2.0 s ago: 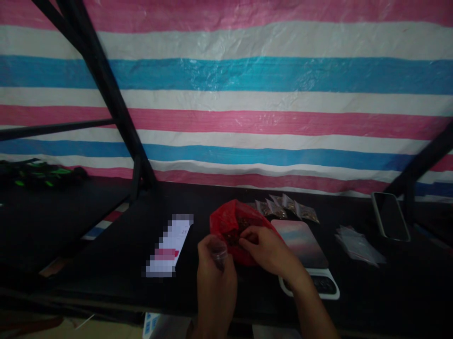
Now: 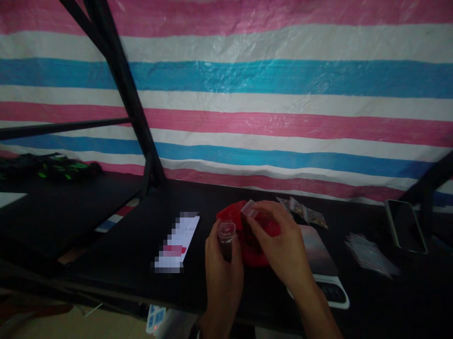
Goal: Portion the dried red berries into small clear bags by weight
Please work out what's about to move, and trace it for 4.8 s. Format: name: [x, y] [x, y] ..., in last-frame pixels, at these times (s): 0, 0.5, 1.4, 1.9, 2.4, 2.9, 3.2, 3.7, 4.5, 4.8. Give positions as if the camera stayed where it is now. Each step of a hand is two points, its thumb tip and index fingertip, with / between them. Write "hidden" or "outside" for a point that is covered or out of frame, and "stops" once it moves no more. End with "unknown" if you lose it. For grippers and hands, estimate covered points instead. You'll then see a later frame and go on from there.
small clear zip bag with berries: [226, 236] [219, 236] [207, 232] [233, 259] [234, 252] [224, 250] [220, 267] [220, 272] [236, 260] [234, 255]
small clear scoop cup: [249, 210] hidden hidden [254, 234] [242, 231] [260, 217] hidden hidden [250, 235] [239, 241]
left hand: [233, 235]/[220, 220] [226, 228]/[220, 223] [212, 227]/[210, 221] [236, 255]/[221, 238] [240, 246]/[229, 231] [231, 241]/[217, 227] [226, 255]/[214, 244] [224, 261]/[222, 254] [244, 251]/[230, 240] [244, 250]/[233, 235]
right hand: [251, 220]/[248, 213] [248, 228]/[246, 226] [239, 239]/[237, 245] [256, 226]/[254, 233] [243, 241]/[239, 232] [261, 222]/[260, 215] [254, 238]/[248, 232] [250, 252]/[248, 247] [253, 228]/[251, 230] [241, 249]/[234, 236]

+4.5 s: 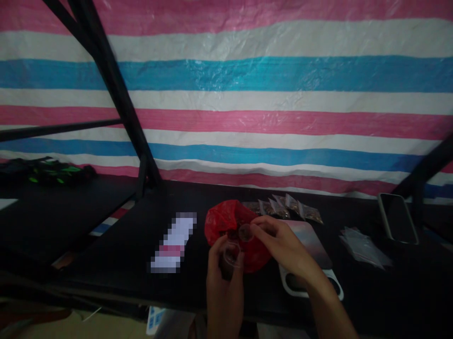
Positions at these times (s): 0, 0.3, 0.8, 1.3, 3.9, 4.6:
small clear zip bag with berries: [231, 258] [229, 253] [228, 251] [247, 247] [297, 242] [195, 253]
small clear scoop cup: [246, 233] [234, 239] hidden hidden [230, 236] hidden
left hand: [239, 249]/[226, 238] [240, 248]/[229, 233] [236, 246]/[223, 232] [233, 241]/[232, 221] [285, 288]/[285, 268] [214, 237]/[196, 234]
right hand: [247, 226]/[246, 228] [236, 246]/[229, 234] [241, 230]/[237, 225] [253, 239]/[253, 240] [311, 222]/[309, 217] [242, 234]/[235, 225]

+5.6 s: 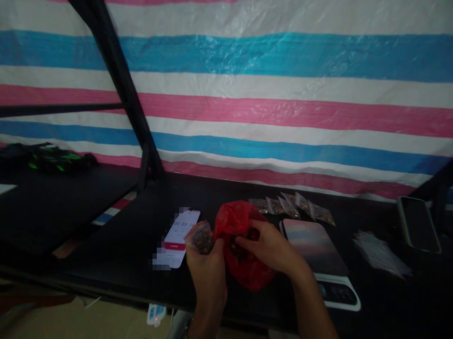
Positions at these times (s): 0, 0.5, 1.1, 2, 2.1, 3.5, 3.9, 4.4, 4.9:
small clear zip bag with berries: [202, 239] [203, 247] [201, 248] [220, 241] [219, 243] [232, 274] [276, 243] [322, 243] [322, 243]
small clear scoop cup: hidden hidden hidden [246, 227] [242, 228] [248, 241] hidden hidden hidden
red plastic bag of berries: [244, 244] [245, 251] [246, 250] [261, 247] [261, 247] [261, 247] [261, 247] [261, 247] [259, 236]
left hand: [221, 236]/[203, 223] [218, 244]/[204, 229] [220, 242]/[210, 235] [239, 235]/[228, 222] [236, 234]/[231, 226] [248, 263]/[232, 248] [241, 255]/[241, 249] [253, 256]/[261, 247] [238, 233]/[232, 220]
right hand: [237, 239]/[234, 239] [243, 246]/[239, 235] [242, 260]/[236, 254] [251, 224]/[250, 224] [246, 225]/[246, 223] [256, 240]/[251, 236] [292, 227]/[287, 233] [335, 223]/[327, 222] [271, 244]/[263, 231]

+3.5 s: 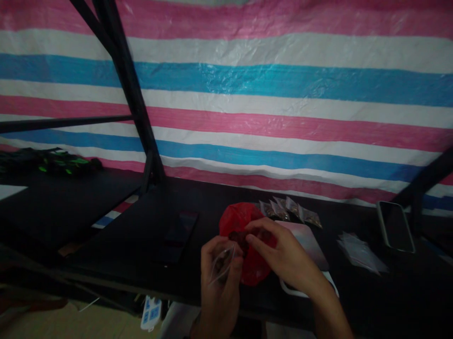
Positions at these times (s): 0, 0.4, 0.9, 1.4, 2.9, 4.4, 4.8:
small clear zip bag with berries: [224, 265] [262, 239] [306, 242] [306, 242] [306, 242] [221, 237] [220, 240]
small clear scoop cup: [239, 238] hidden hidden hidden hidden [235, 225] [235, 225]
red plastic bag of berries: [246, 242] [246, 242] [246, 242] [249, 233] [234, 228] stops
left hand: [236, 253]/[225, 243] [231, 248]/[232, 245] [244, 254]/[252, 246] [231, 232]/[226, 220] [235, 268]/[246, 267] [234, 224]/[228, 234] [227, 227]/[225, 233]
right hand: [245, 237]/[241, 234] [275, 223]/[272, 230] [318, 224]/[313, 223] [261, 243]/[254, 231] [312, 225]/[306, 222] [251, 231]/[248, 241] [243, 232]/[235, 234]

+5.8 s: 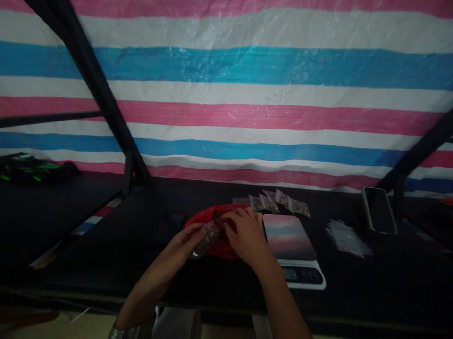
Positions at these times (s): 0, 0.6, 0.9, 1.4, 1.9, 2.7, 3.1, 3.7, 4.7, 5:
small clear zip bag with berries: [204, 240] [203, 228] [232, 230] [283, 234] [283, 234] [286, 233] [257, 243] [241, 237] [234, 233] [236, 234]
left hand: [210, 227]/[212, 226] [214, 230]/[209, 212] [244, 235]/[230, 209] [233, 244]/[238, 226] [241, 243]/[247, 231] [228, 239]/[239, 237] [251, 232]/[254, 232] [236, 224]/[241, 228] [229, 221]/[233, 224] [232, 223]/[237, 226]
right hand: [226, 223]/[221, 220] [219, 223]/[216, 222] [246, 219]/[242, 220] [301, 215]/[296, 214] [325, 209]/[315, 208] [298, 217]/[295, 223] [263, 226]/[264, 223] [246, 220]/[250, 212] [238, 222]/[241, 209] [240, 222]/[245, 210]

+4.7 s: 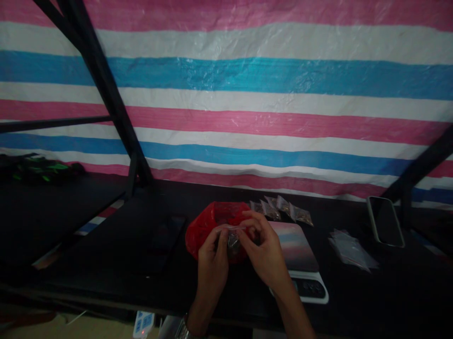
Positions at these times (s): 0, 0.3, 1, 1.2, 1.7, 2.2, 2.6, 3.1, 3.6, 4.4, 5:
small clear zip bag with berries: [234, 240] [236, 241] [238, 242] [241, 243] [244, 245] [267, 224] [310, 213] stops
empty small clear zip bag: hidden hidden hidden hidden hidden hidden hidden [342, 242] [251, 244] [245, 259] [240, 271]
left hand: [228, 227]/[233, 230] [231, 230]/[237, 233] [236, 232]/[237, 233] [239, 234]/[238, 235] [240, 237]/[239, 238] [225, 234]/[229, 224] [206, 233]/[213, 230] [207, 235]/[216, 238] [252, 256]/[246, 233] [233, 258]/[240, 236] [256, 271]/[249, 241]
right hand: [237, 229]/[241, 215] [240, 229]/[245, 217] [241, 231]/[245, 215] [243, 233]/[248, 220] [242, 235]/[246, 220] [283, 218]/[288, 212] [319, 207]/[316, 207] [355, 259]/[341, 244] [248, 255]/[239, 239] [227, 255]/[224, 226] [235, 261]/[233, 229]

